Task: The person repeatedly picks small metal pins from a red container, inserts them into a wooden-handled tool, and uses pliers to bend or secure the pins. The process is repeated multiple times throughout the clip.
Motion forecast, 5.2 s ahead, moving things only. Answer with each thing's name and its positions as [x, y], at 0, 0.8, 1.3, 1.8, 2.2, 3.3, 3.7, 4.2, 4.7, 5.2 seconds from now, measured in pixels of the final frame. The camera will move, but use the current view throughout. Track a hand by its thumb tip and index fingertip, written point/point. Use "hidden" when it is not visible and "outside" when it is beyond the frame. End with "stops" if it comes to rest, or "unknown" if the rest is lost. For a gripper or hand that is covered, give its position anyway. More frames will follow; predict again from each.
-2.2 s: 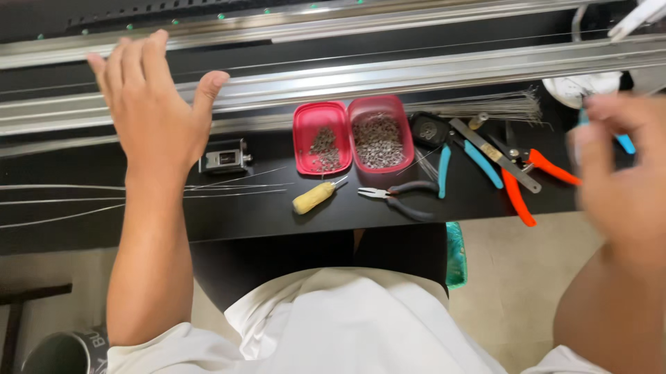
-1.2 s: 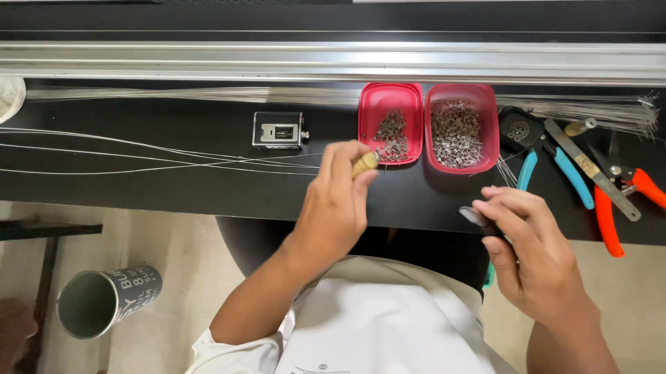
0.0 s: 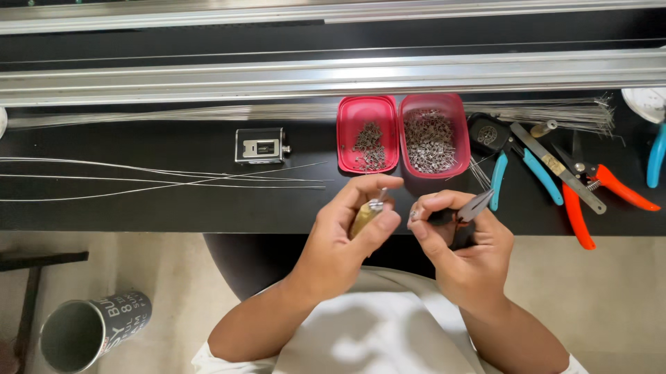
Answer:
wooden-handled tool: [367, 215] [366, 237] [352, 239] [377, 221] [350, 235] [359, 231] [376, 194] [343, 153] [319, 154] [354, 209]
gray-handled pliers: [460, 215] [447, 215] [396, 225] [397, 225] [384, 228] [403, 223] [446, 222] [431, 219] [440, 219] [435, 205]
small metal pin: [413, 213] [404, 213] [383, 218] [385, 216] [376, 218] [392, 213] hidden hidden hidden hidden
left hand: [395, 218]/[400, 192] [388, 230]/[401, 213] [374, 230]/[380, 216] [364, 223]/[376, 212] [363, 227]/[373, 217] [378, 228]/[388, 216] [393, 194]/[400, 184] [351, 157]/[344, 151] [339, 144]/[339, 145] [383, 203]/[386, 204]
right hand: [417, 221]/[430, 207] [417, 233]/[431, 185] [408, 238]/[390, 219] [406, 239]/[391, 218] [396, 241]/[381, 222] [410, 232]/[391, 230] [450, 226]/[428, 228] [438, 232]/[418, 233] [430, 229]/[419, 228] [402, 207]/[399, 202]

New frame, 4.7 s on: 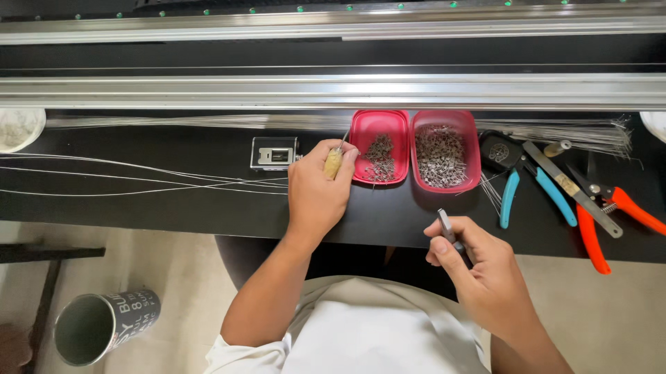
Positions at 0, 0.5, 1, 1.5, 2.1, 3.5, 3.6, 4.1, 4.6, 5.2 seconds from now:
wooden-handled tool: [333, 162] [364, 216] [370, 255] [377, 255] [369, 252] [369, 250] [369, 249] [377, 246] [367, 261] [370, 257]
gray-handled pliers: [450, 231] [445, 217] [472, 229] [461, 228] [415, 245] [417, 250] [417, 250] [419, 254] [414, 255] [413, 254]
small metal pin: hidden [403, 214] [423, 229] [410, 236] [402, 235] [396, 231] [395, 231] [401, 233] [401, 243] [400, 248]
left hand: [352, 153]/[353, 154] [393, 211]/[396, 213] [394, 250]/[409, 225] [392, 251]/[403, 233] [389, 246]/[394, 231] [376, 250]/[393, 234] [376, 247]/[392, 233] [381, 249]/[397, 237] [385, 257]/[394, 237] [388, 259]/[396, 238]
right hand: [438, 240]/[428, 239] [411, 217]/[409, 212] [433, 235]/[434, 228] [422, 244]/[436, 200] [422, 260]/[412, 238] [425, 258]/[406, 248] [425, 258]/[405, 249] [426, 262]/[406, 250] [422, 268]/[410, 255] [420, 265]/[409, 267]

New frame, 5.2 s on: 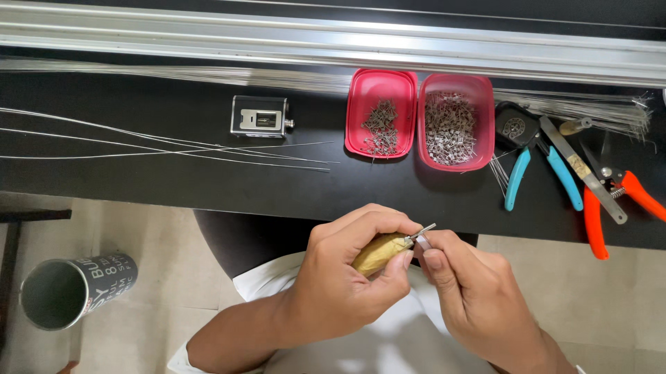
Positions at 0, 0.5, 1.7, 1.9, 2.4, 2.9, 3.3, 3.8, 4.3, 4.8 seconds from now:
wooden-handled tool: [381, 251] [381, 248] [351, 124] [346, 150] [378, 239] [386, 250] [377, 241] [384, 242] [370, 230] [373, 235]
gray-handled pliers: [424, 243] [428, 242] [442, 242] [461, 224] [487, 226] [488, 237] [461, 232] [421, 232] [415, 228] [410, 229]
small metal pin: hidden hidden hidden hidden [427, 233] [438, 221] [425, 223] [414, 223] [403, 214] [401, 219]
left hand: [401, 253]/[413, 231] [398, 252]/[415, 231] [356, 132]/[352, 124] [349, 142]/[365, 136] [417, 238]/[416, 212] [414, 246]/[434, 222] [402, 235]/[417, 221] [399, 238]/[412, 221] [389, 225]/[400, 216] [391, 230]/[402, 219]
right hand: [433, 257]/[417, 256] [439, 250]/[428, 272] [450, 250]/[426, 244] [436, 229]/[432, 223] [435, 231]/[449, 216] [442, 231]/[449, 223] [429, 259]/[447, 192] [429, 247]/[411, 230] [428, 243]/[410, 222] [420, 242]/[405, 236]

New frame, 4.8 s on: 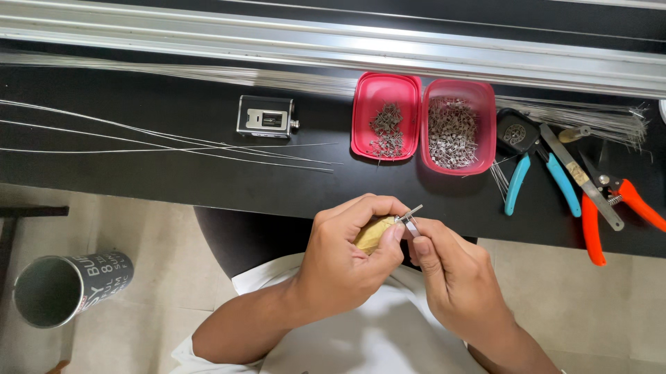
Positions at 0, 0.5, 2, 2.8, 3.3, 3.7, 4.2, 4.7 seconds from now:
wooden-handled tool: [377, 232] [384, 231] [366, 126] [366, 164] [387, 236] [388, 237] [384, 233] [422, 220]
gray-handled pliers: [412, 229] [420, 228] [455, 235] [476, 236] [492, 239] [475, 229] [433, 224] [431, 229]
small metal pin: hidden hidden hidden hidden [445, 218] [433, 225] [423, 215] [428, 216]
left hand: [395, 227]/[406, 217] [403, 232]/[411, 217] [375, 139]/[381, 111] [396, 171]/[394, 167] [411, 235]/[436, 206] [416, 240]/[431, 225] [411, 228]/[424, 215] [410, 227]/[423, 213]
right hand: [423, 241]/[407, 236] [430, 240]/[413, 244] [459, 244]/[436, 243] [435, 212]/[442, 208] [452, 219]/[454, 218] [439, 227]/[435, 224] [441, 242]/[424, 219] [443, 245]/[422, 237]

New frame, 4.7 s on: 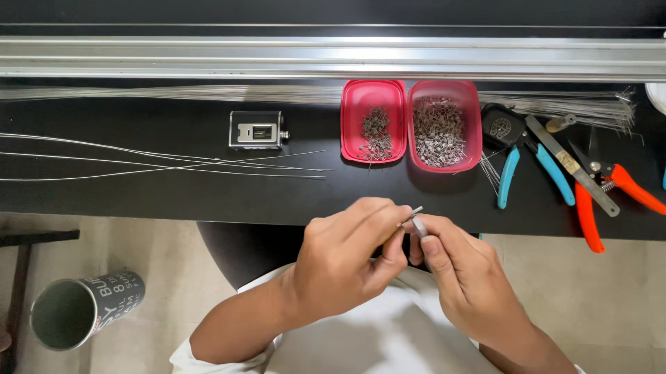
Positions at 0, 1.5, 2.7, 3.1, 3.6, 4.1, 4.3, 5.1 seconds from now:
wooden-handled tool: [404, 219] [371, 238] [352, 127] [355, 121] [351, 185] [377, 242] [377, 242] [364, 240]
gray-handled pliers: [419, 228] [412, 229] [414, 233] [412, 235] [463, 221] [479, 221] [464, 221] [411, 228]
small metal pin: hidden hidden hidden hidden [397, 188] [438, 219] [428, 225] [397, 222]
left hand: [393, 227]/[404, 212] [392, 236]/[401, 223] [361, 132]/[360, 122] [365, 121]/[353, 133] [385, 181]/[382, 191] [402, 238]/[423, 218] [403, 235]/[421, 220] [390, 231]/[401, 217]
right hand: [431, 242]/[411, 236] [421, 238]/[406, 249] [423, 244]/[407, 241] [420, 246]/[405, 245] [426, 212]/[430, 204] [449, 220]/[443, 215] [435, 223]/[430, 218] [422, 242]/[408, 222]

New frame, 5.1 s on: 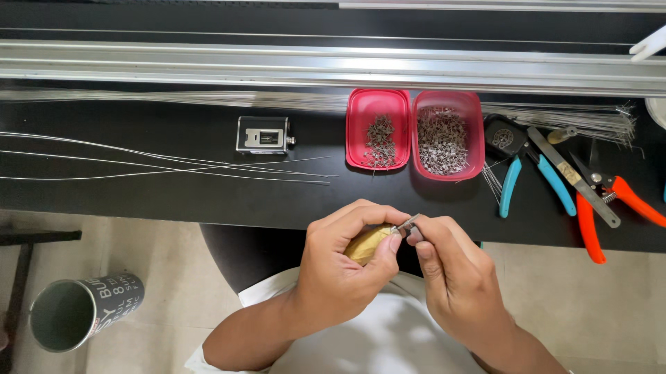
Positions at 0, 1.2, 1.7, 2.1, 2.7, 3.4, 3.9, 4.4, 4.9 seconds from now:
wooden-handled tool: [369, 244] [373, 243] [378, 243] [377, 240] [389, 157] [346, 128] [372, 222] [384, 247] [384, 256]
gray-handled pliers: [415, 234] [409, 237] [419, 239] [422, 236] [455, 231] [449, 230] [470, 222] [482, 233] [474, 240]
small metal pin: hidden hidden hidden hidden hidden hidden [421, 209] [433, 230] [426, 239]
left hand: [395, 236]/[406, 223] [391, 237]/[403, 226] [398, 241]/[407, 228] [400, 238]/[407, 226] [397, 162]/[413, 125] [364, 127]/[359, 136] [409, 213]/[411, 213] [423, 236]/[423, 226] [410, 252]/[427, 232]
right hand: [426, 247]/[412, 228] [419, 245]/[407, 241] [425, 248]/[409, 247] [434, 242]/[416, 248] [451, 241]/[440, 240] [439, 240]/[433, 241] [430, 220]/[432, 212] [446, 228]/[446, 223] [434, 240]/[435, 233]

